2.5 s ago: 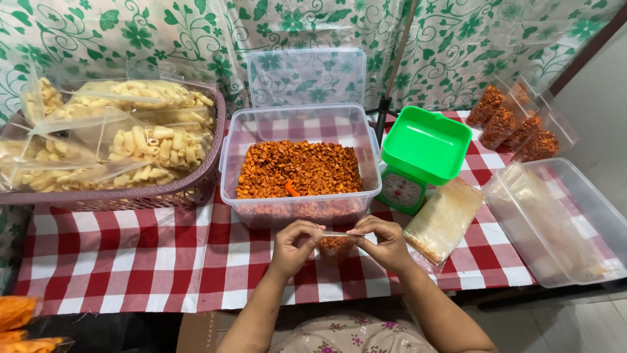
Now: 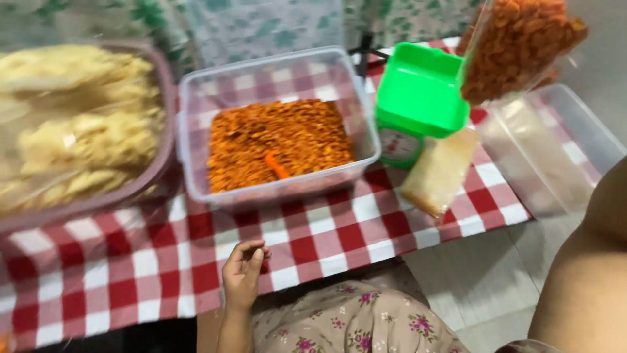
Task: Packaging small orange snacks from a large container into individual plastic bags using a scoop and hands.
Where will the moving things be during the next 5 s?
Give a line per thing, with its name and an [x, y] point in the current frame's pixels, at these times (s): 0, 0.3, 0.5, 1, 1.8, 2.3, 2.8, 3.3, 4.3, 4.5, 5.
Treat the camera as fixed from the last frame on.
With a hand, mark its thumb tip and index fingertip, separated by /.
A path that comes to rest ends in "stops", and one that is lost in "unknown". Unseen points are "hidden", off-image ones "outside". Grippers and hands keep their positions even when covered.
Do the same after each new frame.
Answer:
filled bag of orange snacks: hidden hidden [534, 74] [526, 90] stops
empty clear plastic bag: hidden hidden hidden hidden hidden hidden [445, 188] [503, 205] [328, 236] [320, 235] [318, 233]
left hand: [260, 255]/[260, 244] [307, 241]/[308, 231] [320, 239]/[321, 230] [342, 229]/[341, 220] [343, 244]/[345, 233] [431, 216]/[441, 197] [433, 186]/[440, 186] [510, 207]/[518, 209] [366, 256]/[331, 208] [370, 253]/[338, 206] [348, 238]/[336, 218]

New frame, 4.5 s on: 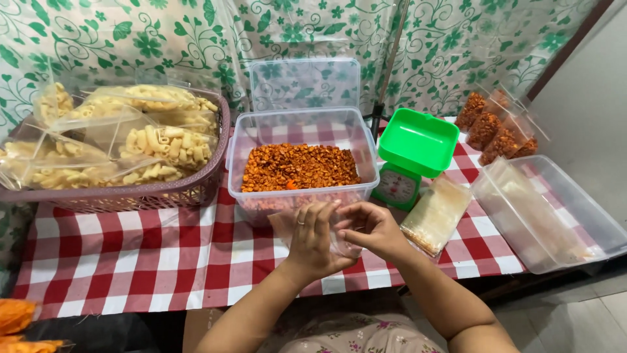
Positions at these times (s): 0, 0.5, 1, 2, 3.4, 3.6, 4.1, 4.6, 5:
empty clear plastic bag: [323, 231] [322, 230] [310, 224] [305, 226] [312, 227] [314, 228] [310, 226] [311, 226] [308, 233]
left hand: [364, 249]/[338, 201] [346, 236]/[337, 216] [331, 231]/[321, 210] [337, 230]/[337, 209] [312, 235]/[303, 211] [317, 248]/[297, 211] [278, 248]/[264, 226] [283, 248]/[270, 231] [272, 241]/[263, 235]
right hand: [342, 232]/[341, 212] [343, 228]/[341, 219] [343, 222]/[342, 214] [323, 245]/[324, 233] [336, 243]/[334, 217] [337, 246]/[333, 218] [335, 245]/[332, 215] [333, 246]/[330, 216] [333, 253]/[326, 223]

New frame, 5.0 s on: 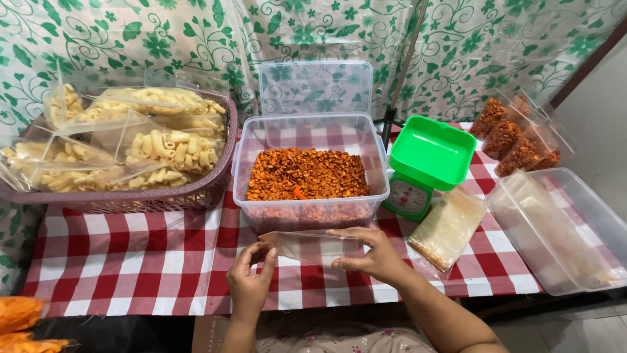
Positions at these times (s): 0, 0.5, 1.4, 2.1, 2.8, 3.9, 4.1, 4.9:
left hand: [275, 253]/[266, 247] [270, 249]/[265, 247] [266, 254]/[264, 249] [262, 256]/[259, 246] [277, 259]/[277, 261] [261, 258]/[258, 246] [259, 254]/[262, 250] [260, 255]/[259, 258]

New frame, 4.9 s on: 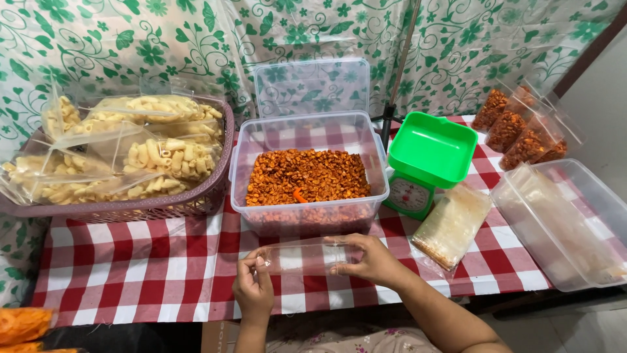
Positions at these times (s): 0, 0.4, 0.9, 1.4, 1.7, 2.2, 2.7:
left hand: [262, 260]/[261, 263] [271, 260]/[266, 248] [266, 258]/[265, 255] [264, 261]/[264, 260] [264, 261]/[263, 262] [263, 260]/[260, 257] [330, 266]/[326, 229]

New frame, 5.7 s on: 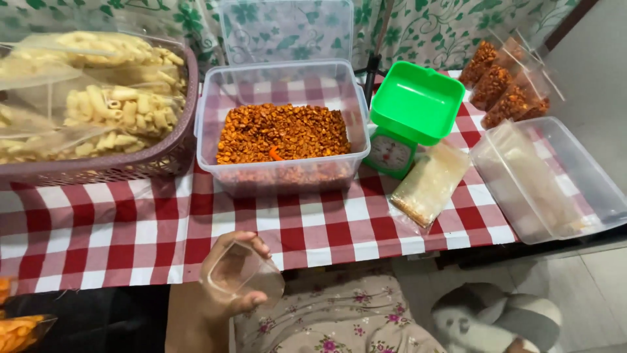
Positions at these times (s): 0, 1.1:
left hand: [264, 295]/[253, 235] [268, 282]/[234, 228]

